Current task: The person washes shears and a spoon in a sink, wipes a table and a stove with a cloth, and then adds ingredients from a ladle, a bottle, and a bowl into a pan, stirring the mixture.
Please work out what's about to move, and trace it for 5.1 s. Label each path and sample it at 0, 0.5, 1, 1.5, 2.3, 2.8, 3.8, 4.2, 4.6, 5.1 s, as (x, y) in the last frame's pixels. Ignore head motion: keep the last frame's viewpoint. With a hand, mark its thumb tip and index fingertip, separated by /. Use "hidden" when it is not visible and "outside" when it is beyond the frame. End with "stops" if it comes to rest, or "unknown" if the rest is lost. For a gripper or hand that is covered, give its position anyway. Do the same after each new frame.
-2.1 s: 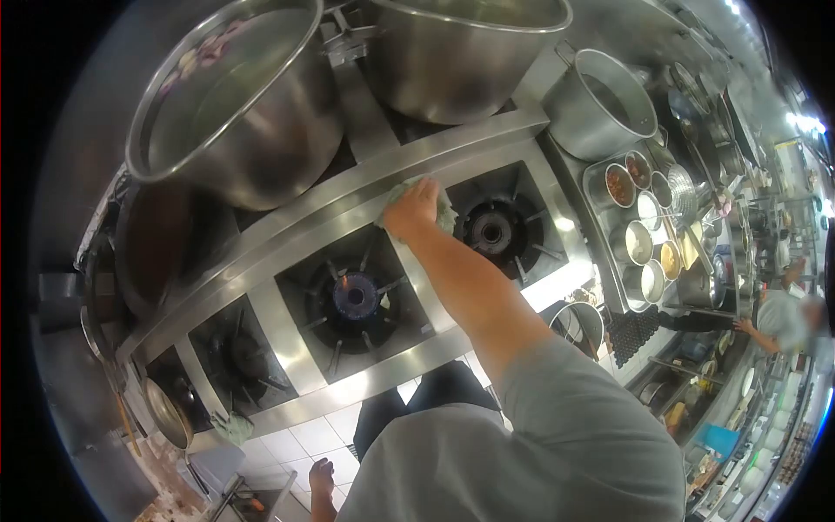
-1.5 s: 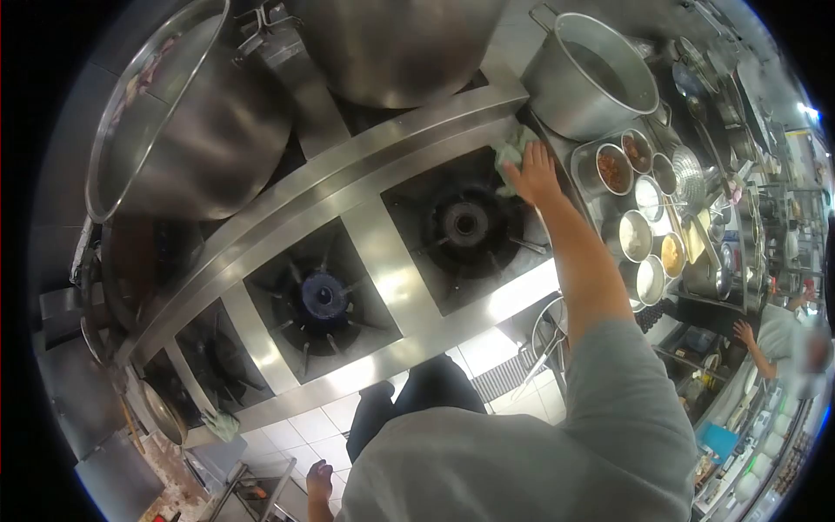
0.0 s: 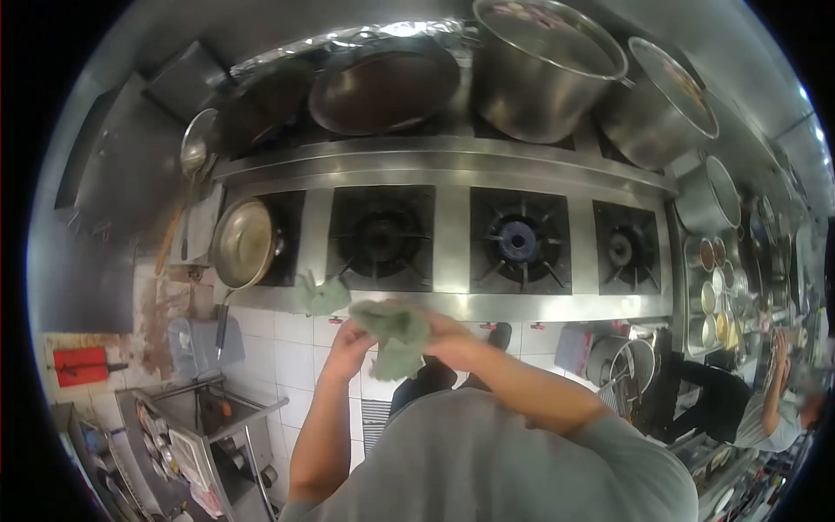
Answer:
green cleaning cloth: (394, 334) (405, 320) (430, 307) (426, 304) (643, 307) (657, 309) stops
steel ladle with wooden handle: hidden hidden hidden hidden hidden (632, 378) (624, 414) (610, 455) (632, 464) (723, 387)
left hand: (378, 328)/(380, 306) (388, 334)/(388, 320) (390, 302)/(392, 291) (359, 339)/(360, 328) (403, 364)/(399, 358) (430, 371)/(424, 361) (248, 311)/(233, 303) (233, 327)/(219, 326) (252, 326)/(254, 332) (278, 310)/(282, 316)
right hand: (417, 342)/(392, 312) (419, 328)/(415, 302) (461, 303)/(462, 289) (439, 334)/(424, 302) (644, 326)/(645, 303) (624, 397)/(626, 396) (612, 459)/(618, 460) (604, 512)/(610, 513) (615, 513)/(614, 514) (675, 414)/(675, 413)

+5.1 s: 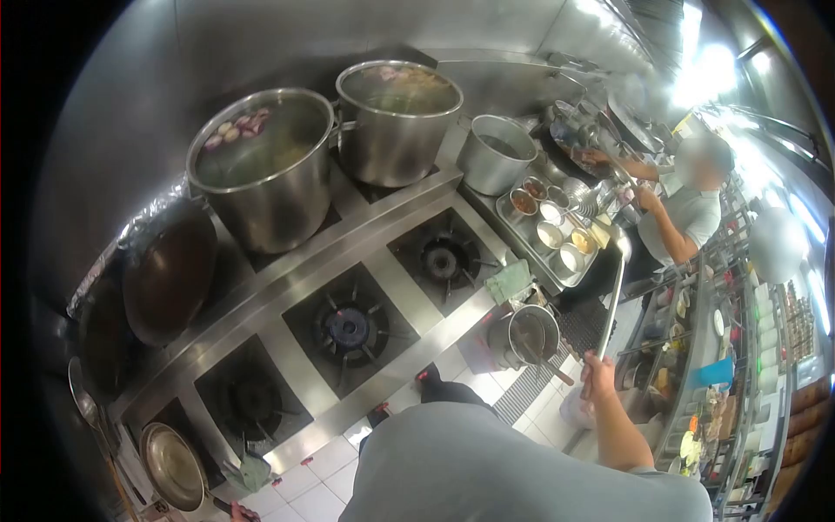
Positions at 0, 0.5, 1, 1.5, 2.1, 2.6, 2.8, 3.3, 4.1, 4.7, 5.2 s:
steel ladle with wooden handle: (614, 298) (543, 168) (523, 152) (541, 152) (554, 158) (485, 258) (455, 279) (421, 324) (453, 347) (471, 333) (492, 295)
steel frying pan with black handle: (174, 467) (247, 364) (348, 342) (429, 237) (503, 178) (434, 242) (384, 293) (351, 324) (350, 324) (344, 328) (358, 321)
left hand: (231, 503)/(238, 506) (324, 438)/(323, 442) (422, 425)/(420, 429) (466, 334)/(461, 341) (503, 256)/(493, 259) (456, 339)/(448, 346) (426, 383)/(421, 389) (402, 400)/(403, 401) (374, 395)/(384, 394) (372, 402)/(378, 402) (430, 403)/(425, 398)
right hand: (588, 354)/(587, 352) (553, 207)/(552, 197) (528, 152)/(531, 156) (556, 157)/(553, 160) (595, 181)/(583, 177) (551, 283)/(527, 276) (530, 304)/(502, 291) (483, 357)/(483, 348) (519, 388)/(517, 374) (534, 371)/(531, 360) (547, 326)/(540, 317)

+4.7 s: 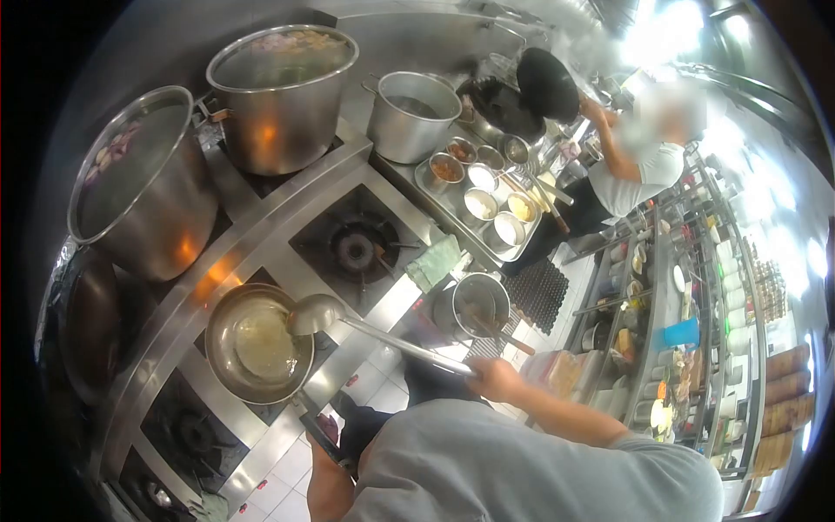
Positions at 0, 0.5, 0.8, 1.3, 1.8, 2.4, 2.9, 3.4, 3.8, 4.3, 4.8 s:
steel ladle with wooden handle: (389, 341) (407, 294) (390, 270) (346, 297) (354, 277) (396, 265) (421, 269) (443, 256) (459, 254) (459, 264) (466, 255)
small metal spoon: hidden (499, 176) (499, 176) (499, 176) (499, 176) (493, 180) (515, 183) (542, 190) (525, 184) (484, 200) (508, 191)
left hand: (309, 413)/(316, 412) (366, 410)/(361, 405) (442, 313)/(437, 298) (382, 316)/(383, 314) (386, 308)/(384, 304) (445, 320)/(435, 319) (467, 322)/(458, 322) (477, 312)/(467, 310) (480, 302)/(472, 304) (478, 309)/(468, 316) (483, 296)/(471, 304)
right hand: (469, 379)/(466, 364) (481, 321)/(472, 310) (471, 312)/(450, 280) (502, 309)/(495, 292) (522, 293)/(519, 288) (502, 167)/(499, 171) (519, 192)/(517, 192) (540, 196)/(536, 196) (531, 191)/(525, 193) (492, 188)/(486, 197) (517, 180)/(510, 189)

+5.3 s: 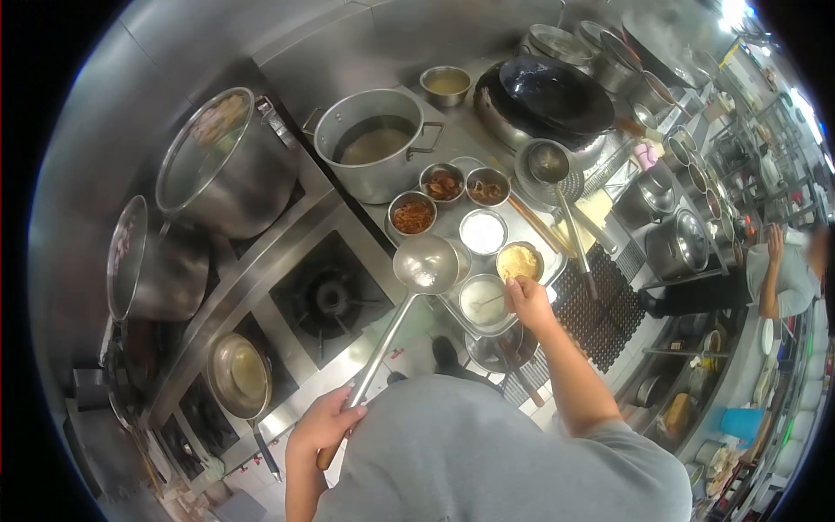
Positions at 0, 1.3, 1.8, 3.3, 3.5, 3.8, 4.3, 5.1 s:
steel ladle with wooden handle: (382, 346) (417, 341) (426, 334) (273, 380) (271, 394) (272, 403) (275, 389) (261, 400)
small metal spoon: (492, 299) (538, 257) (551, 258) hidden hidden hidden hidden hidden
left hand: (363, 408)/(361, 406) (387, 403)/(380, 397) (396, 393)/(386, 388) (325, 511)/(318, 505) (436, 518)/(437, 520) (521, 497)/(525, 498) outside outside
right hand: (511, 276)/(510, 288) (543, 259)/(544, 263) (582, 244)/(571, 254) (292, 396)/(290, 384) (281, 402)/(282, 398) (276, 407)/(276, 409) (275, 397)/(282, 398) (263, 405)/(268, 405)

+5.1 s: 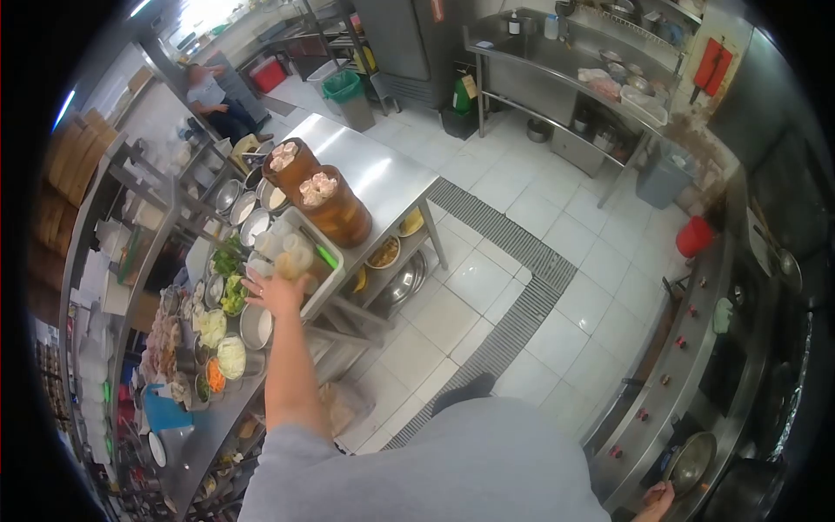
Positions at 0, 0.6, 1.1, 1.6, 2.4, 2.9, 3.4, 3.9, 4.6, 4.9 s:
steel ladle with wooden handle: (671, 485) (662, 510) outside outside outside outside outside outside (647, 496) hidden
squeeze bottle of amber sauce: (290, 265) (393, 230) (675, 461) (668, 478) (671, 473) (672, 472) (670, 474) (679, 478) (603, 304) (357, 242)
left hand: (304, 276)/(277, 270) (410, 224)/(381, 210) (692, 459)/(687, 444) (687, 486)/(670, 475) (690, 478)/(678, 468) (691, 473)/(676, 471) (687, 482)/(668, 471) (681, 483)/(687, 465) (603, 309)/(594, 273) (374, 239)/(353, 219)
right hand: (670, 478)/(666, 481) (632, 516)/(647, 520) (644, 521)/(649, 513) outside/(650, 517) (648, 520)/(647, 511) (647, 515)/(648, 505) (648, 518)/(649, 508) (646, 513)/(646, 509) (610, 510)/(605, 501) (616, 448)/(606, 448)

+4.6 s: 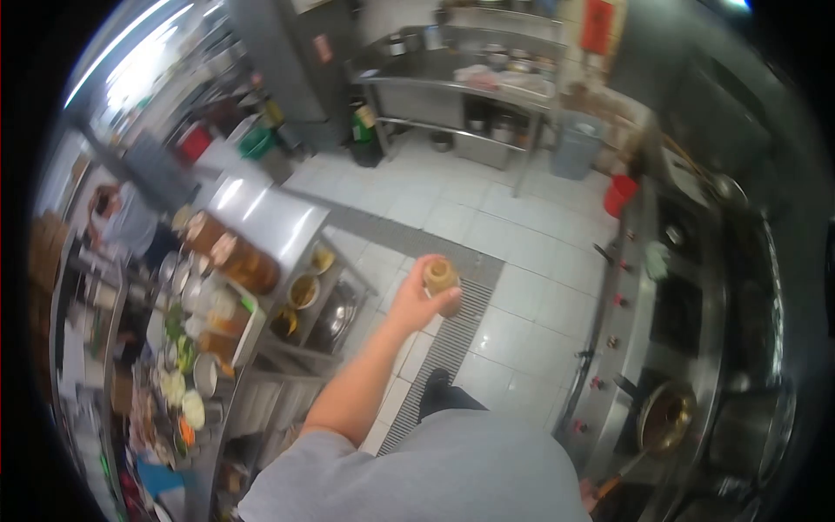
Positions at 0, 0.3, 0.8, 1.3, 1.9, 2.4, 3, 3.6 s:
steel ladle with wooden handle: (631, 463) hidden hidden hidden hidden (641, 434) stops
squeeze bottle of amber sauce: (442, 284) (237, 285) (204, 315) (198, 312) (188, 309) hidden hidden hidden
translucent white squeeze bottle: hidden hidden (205, 296) (207, 290) (274, 261) (516, 297) (678, 435) (674, 448)
left hand: (457, 290)/(443, 258) (253, 280)/(238, 267) (214, 317)/(192, 305) (223, 294)/(215, 297) (270, 257)/(256, 243) (519, 287)/(508, 267) (410, 372)/(401, 363) (407, 359)/(402, 352)
right hand: (597, 486)/(589, 478) (575, 424)/(566, 427) (545, 364)/(539, 371) (534, 364)/(531, 367) (408, 312)/(414, 269) (508, 333)/(520, 288) (670, 449)/(683, 445) (666, 461)/(675, 460)

